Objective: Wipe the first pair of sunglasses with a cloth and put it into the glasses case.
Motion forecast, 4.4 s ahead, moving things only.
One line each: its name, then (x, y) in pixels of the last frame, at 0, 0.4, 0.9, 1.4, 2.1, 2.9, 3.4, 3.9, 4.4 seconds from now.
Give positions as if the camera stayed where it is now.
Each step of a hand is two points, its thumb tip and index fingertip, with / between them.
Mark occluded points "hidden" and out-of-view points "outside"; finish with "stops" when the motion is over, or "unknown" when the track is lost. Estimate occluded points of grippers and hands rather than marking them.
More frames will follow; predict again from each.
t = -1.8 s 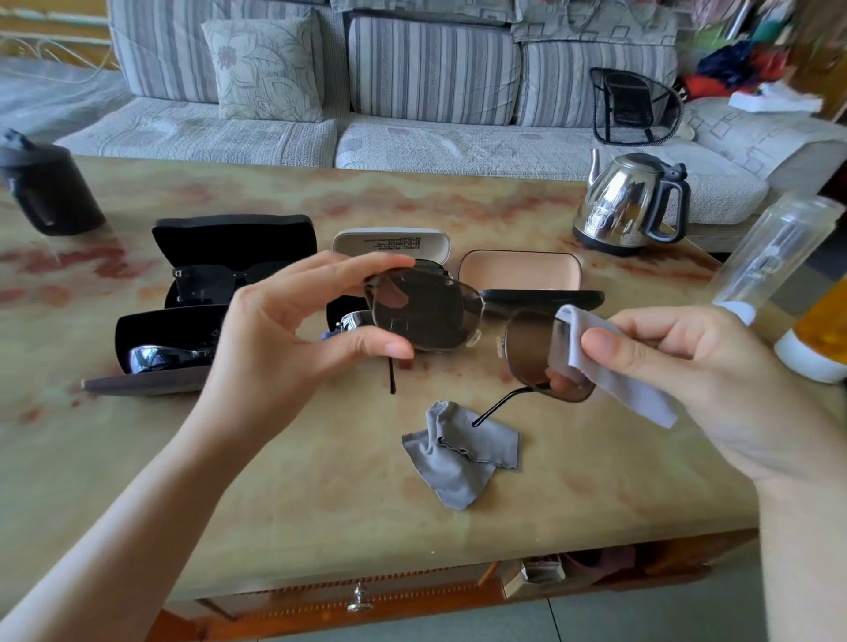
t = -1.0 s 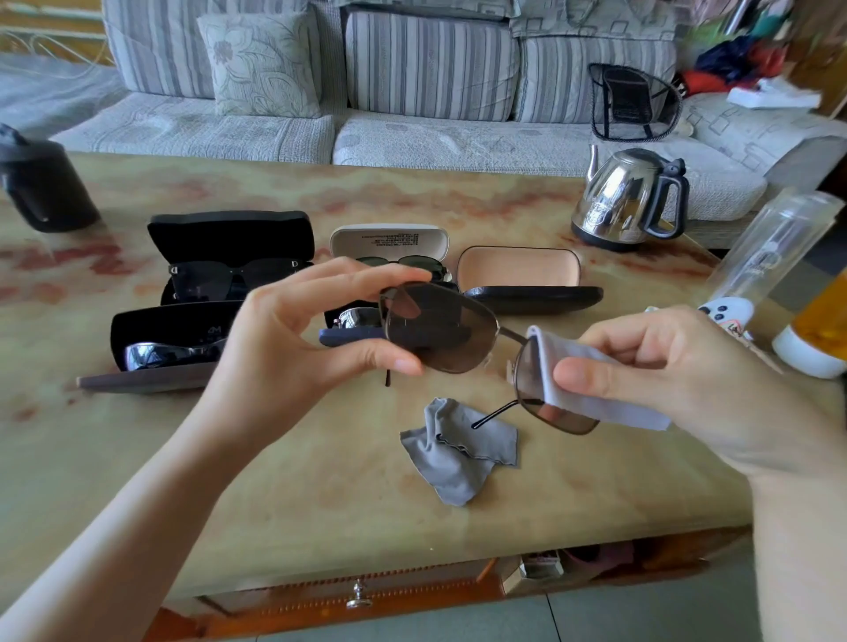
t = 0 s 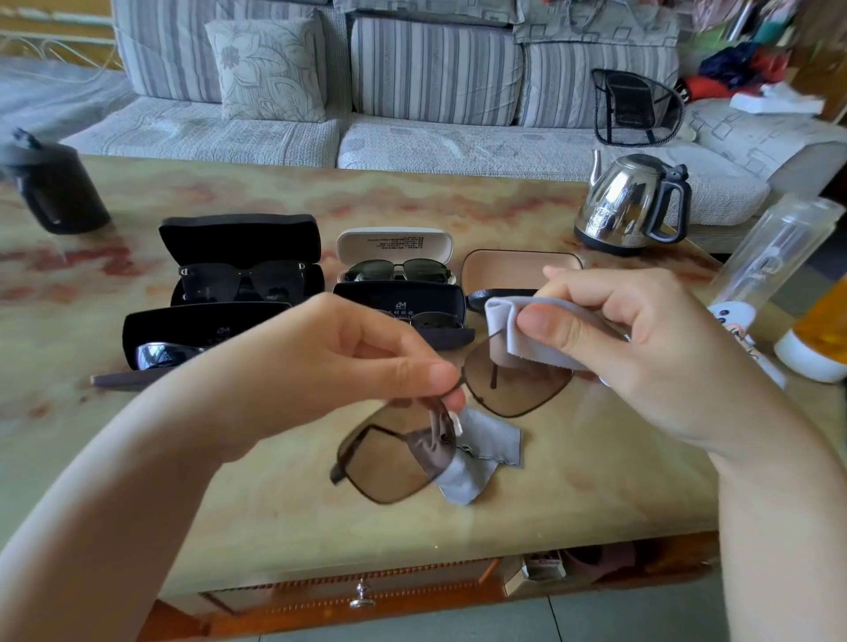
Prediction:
brown-tinted sunglasses: (457, 404) (452, 391) (455, 381) (469, 373) (423, 307) (426, 305) (435, 296) (441, 299) (410, 276)
small pale lavender cloth: (536, 331) (565, 291) (521, 323) (515, 328) (457, 362) (450, 354) (466, 349) (475, 351) (450, 343)
left hand: (460, 386)/(469, 406) (482, 393)/(467, 399) (464, 357)/(475, 381) (479, 351)/(492, 373) (406, 302)/(441, 314) (411, 318)/(448, 317) (424, 314)/(464, 305) (430, 307)/(469, 304) (393, 278)/(423, 276)
right hand: (513, 313)/(510, 353) (567, 259)/(534, 290) (534, 286)/(497, 283) (532, 292)/(474, 341) (461, 333)/(429, 370) (426, 350)/(426, 356) (457, 340)/(423, 325) (465, 301)/(436, 343) (433, 349)/(418, 369)

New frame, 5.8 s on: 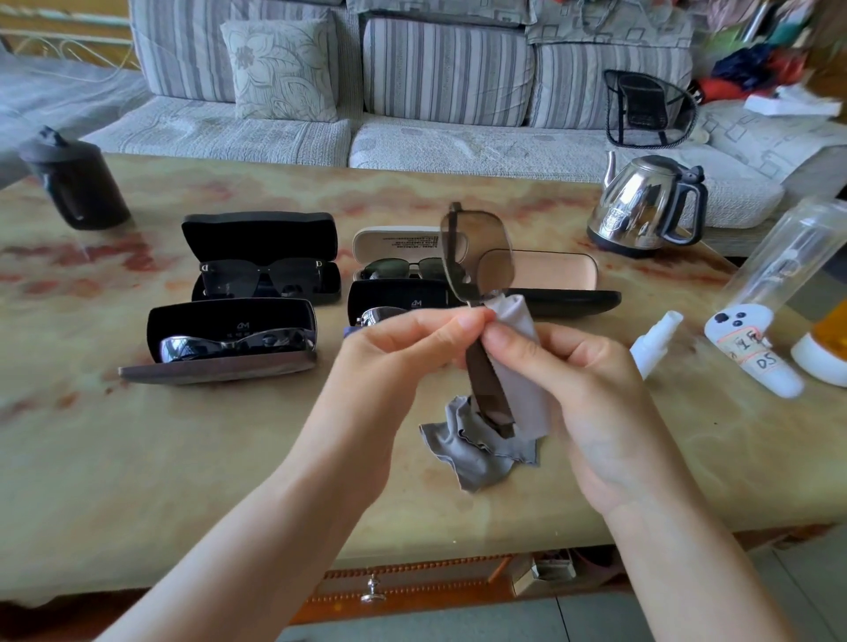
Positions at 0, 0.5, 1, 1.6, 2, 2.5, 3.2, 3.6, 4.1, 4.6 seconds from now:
brown-tinted sunglasses: (480, 307) (487, 306) (491, 306) (488, 301) (440, 276) (488, 308) (469, 298) (463, 297) (482, 318) (457, 294)
small pale lavender cloth: (519, 368) (521, 367) (523, 366) (523, 362) (502, 369) (519, 368) (515, 383) (510, 377) (520, 387) (536, 368)
left hand: (475, 323)/(493, 325) (479, 317)/(483, 366) (481, 316)/(508, 336) (487, 317)/(511, 319) (432, 287)/(452, 273) (483, 322)/(503, 324) (476, 314)/(499, 311) (461, 304)/(489, 306) (482, 329)/(507, 336) (448, 304)/(472, 300)
right hand: (494, 336)/(468, 337) (482, 346)/(468, 347) (496, 344)/(462, 334) (515, 282)/(491, 353) (467, 355)/(454, 355) (497, 343)/(472, 344) (492, 349)/(468, 345) (499, 303)/(488, 376) (501, 331)/(491, 374) (542, 301)/(515, 359)

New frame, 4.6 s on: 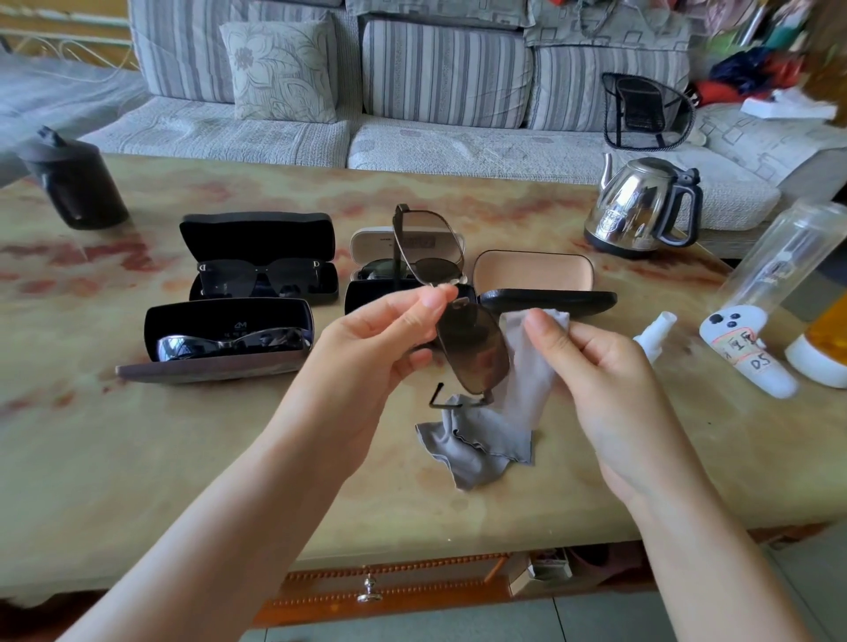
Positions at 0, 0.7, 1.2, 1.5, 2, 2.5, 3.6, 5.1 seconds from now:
brown-tinted sunglasses: (451, 294) (450, 345) (440, 364) (438, 341) (457, 299) (471, 281) (555, 282) (563, 288)
small pale lavender cloth: (531, 368) (534, 381) (523, 394) stops
left hand: (442, 304)/(467, 299) (450, 320)/(465, 340) (450, 357)/(460, 367) (436, 294)/(445, 310) (359, 277)/(399, 281) (386, 263)/(418, 262) (510, 315)/(516, 310) (521, 292)/(514, 297)
right hand: (535, 301)/(509, 358) (528, 346)/(542, 383) (525, 303)/(497, 296) (536, 301)/(515, 301) (568, 283)/(541, 284) (563, 284)/(537, 284) (593, 288)/(591, 289) (618, 303)/(614, 295)

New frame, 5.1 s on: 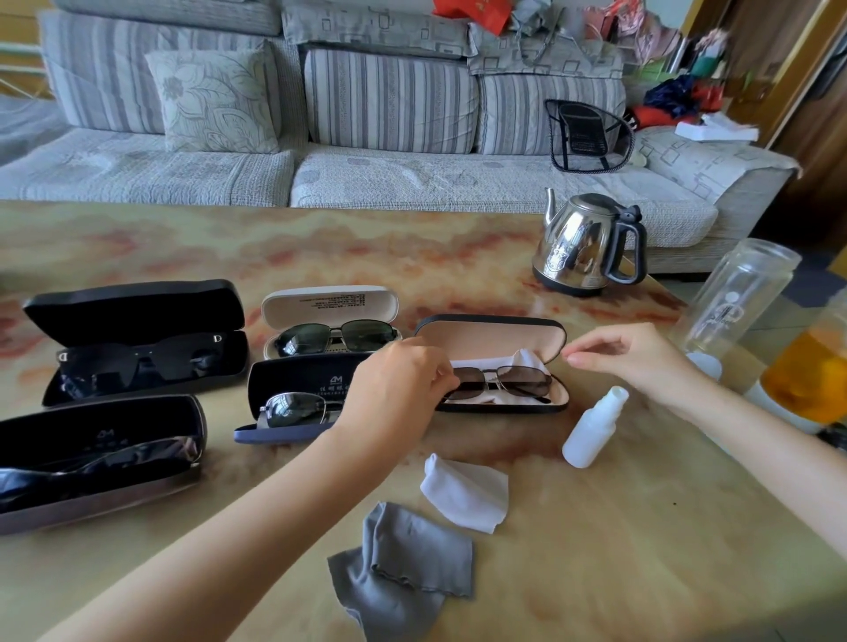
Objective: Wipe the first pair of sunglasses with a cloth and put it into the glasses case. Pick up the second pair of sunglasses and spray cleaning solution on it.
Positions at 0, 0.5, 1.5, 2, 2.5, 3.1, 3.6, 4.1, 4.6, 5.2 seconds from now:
brown-tinted sunglasses: (492, 381) (482, 397) stops
green-tinted metal-frame sunglasses: (307, 410) (307, 410) (294, 367) (235, 407) (95, 488) (34, 499) (33, 539) (102, 600) (109, 630) outside
left hand: (456, 365)/(450, 368) (330, 364)/(346, 358) (296, 413)/(273, 321) (283, 438)/(251, 352) (197, 488)/(188, 402) (142, 504)/(168, 404) (173, 554)/(177, 430) (231, 470)/(277, 508) (266, 486)/(279, 525) (257, 502)/(292, 519)
right hand: (567, 364)/(562, 355) (430, 383)/(418, 380) (329, 361)/(326, 362) (342, 410)/(333, 352) (413, 415)/(389, 390) (405, 390)/(381, 373) (415, 416)/(389, 403) (359, 345)/(334, 362) (496, 433)/(475, 435) (566, 425)/(580, 417)

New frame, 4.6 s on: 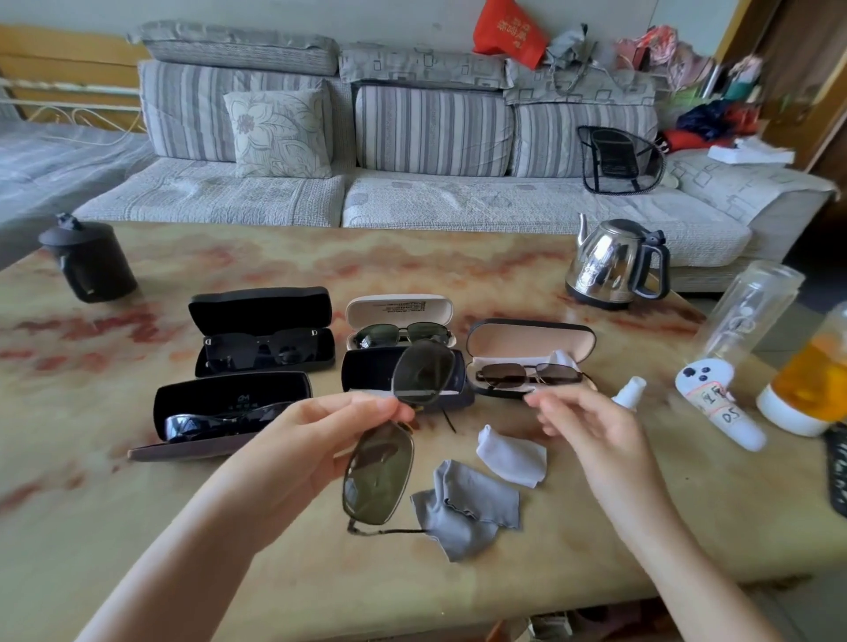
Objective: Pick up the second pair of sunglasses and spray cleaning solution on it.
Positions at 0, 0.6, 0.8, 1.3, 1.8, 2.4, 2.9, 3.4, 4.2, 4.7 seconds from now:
green-tinted metal-frame sunglasses: (401, 421) (405, 422) (405, 424) (407, 426) (411, 424) (413, 422) (407, 414) (389, 406) (367, 399) (361, 400)
small white spray bottle: (629, 396) (618, 412) (592, 406) (572, 430) (520, 408) (509, 396) (476, 485) (570, 419) (610, 460) (610, 460)
left hand: (411, 405)/(418, 429) (412, 410)/(426, 425) (414, 416)/(425, 431) (396, 412)/(427, 431) (406, 410)/(435, 426) (405, 408)/(434, 424) (402, 394)/(435, 412) (387, 392)/(415, 410) (361, 383)/(388, 394) (357, 385)/(383, 398)
right hand: (542, 400)/(527, 399) (595, 410)/(607, 404) (579, 393)/(573, 376) (548, 388)/(497, 330) (479, 415)/(464, 348) (479, 405)/(448, 342) (462, 502)/(402, 428) (542, 409)/(550, 358) (587, 449)/(614, 400) (459, 504)/(461, 511)

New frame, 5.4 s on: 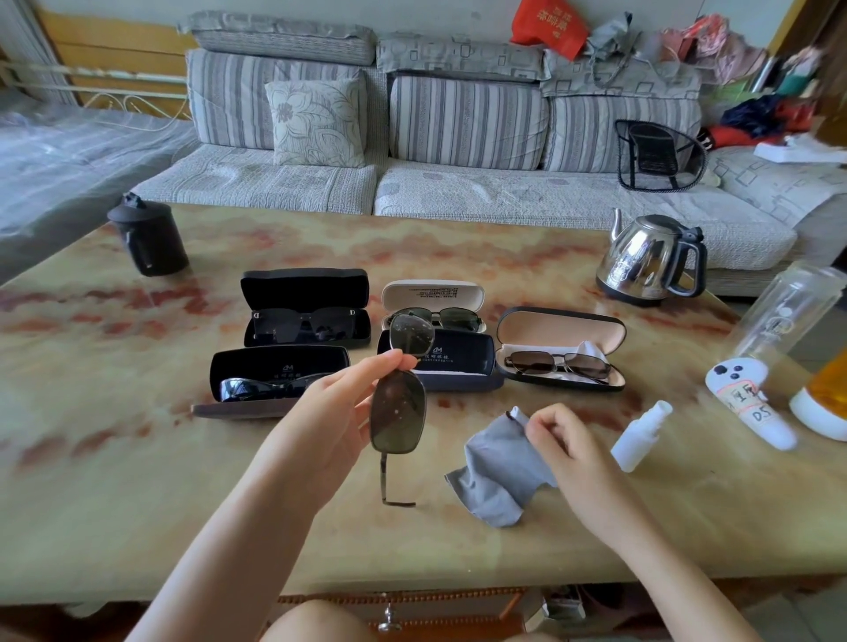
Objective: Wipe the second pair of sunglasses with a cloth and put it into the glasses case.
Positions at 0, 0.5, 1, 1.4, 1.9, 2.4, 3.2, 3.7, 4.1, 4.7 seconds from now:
green-tinted metal-frame sunglasses: (405, 368) (422, 368) (419, 352) (433, 363) (436, 376) (438, 378) (436, 387) (444, 387) (452, 385) (443, 387)
grey cleaning cloth: (503, 467) (471, 408) (405, 440) (405, 458) (414, 472) (413, 471) (422, 484) (438, 482) (441, 469) (442, 478)
left hand: (403, 356)/(423, 367) (417, 360)/(442, 368) (423, 370)/(452, 377) (428, 385)/(464, 389) (432, 411)/(452, 402) (425, 409)/(456, 399) (421, 431)/(436, 417) (445, 418)/(461, 421) (444, 411)/(469, 412) (440, 417)/(460, 419)
right hand: (525, 421)/(526, 443) (506, 330)/(500, 356) (435, 405)/(455, 389) (421, 426)/(399, 431) (425, 435)/(411, 425) (438, 434)/(419, 437) (443, 453)/(418, 444) (453, 412)/(435, 429) (458, 434)/(440, 422) (449, 446)/(429, 428)

